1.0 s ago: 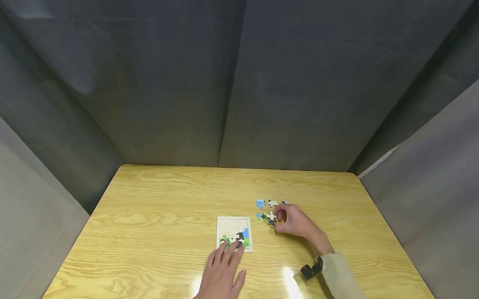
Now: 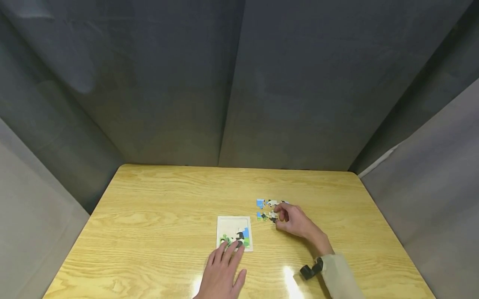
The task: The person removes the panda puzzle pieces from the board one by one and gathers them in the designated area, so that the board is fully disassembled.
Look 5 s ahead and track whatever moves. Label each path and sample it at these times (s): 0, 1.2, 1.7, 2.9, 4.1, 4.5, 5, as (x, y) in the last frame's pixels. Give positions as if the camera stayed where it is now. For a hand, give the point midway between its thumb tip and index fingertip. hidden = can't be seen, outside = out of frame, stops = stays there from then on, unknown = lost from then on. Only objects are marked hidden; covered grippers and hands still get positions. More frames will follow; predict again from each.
right hand: (281, 216) (252, 231) (253, 231) (252, 230) (250, 230) (249, 231) (251, 227)

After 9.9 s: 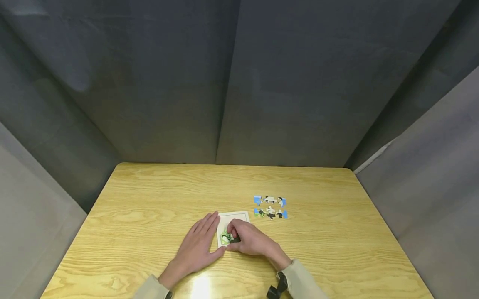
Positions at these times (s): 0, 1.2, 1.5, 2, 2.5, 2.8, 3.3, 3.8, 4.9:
green bamboo corner puzzle piece: (226, 238) (226, 239) (226, 240) (228, 238) (244, 231) (255, 229) (260, 226) stops
right hand: (235, 238) (235, 239) (235, 240) (239, 237) (254, 231) (265, 229) (270, 226) (269, 225) (243, 237)

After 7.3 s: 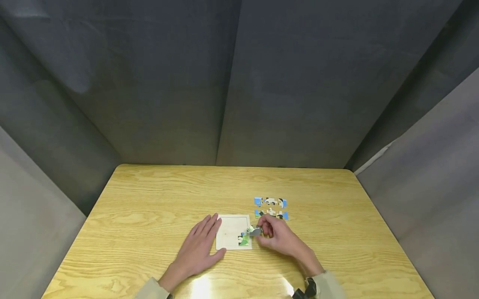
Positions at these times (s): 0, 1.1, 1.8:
black panda legs puzzle piece: (254, 232) (275, 228) (274, 228)
right hand: (264, 231) (283, 227) (282, 226)

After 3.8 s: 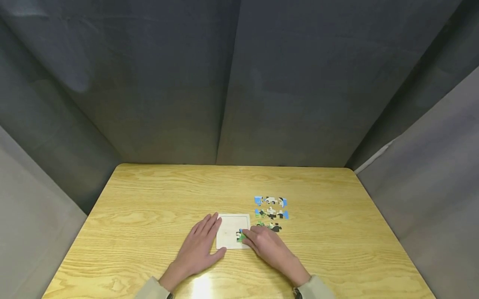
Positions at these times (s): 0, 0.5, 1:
right hand: (249, 234) (249, 242) (253, 244)

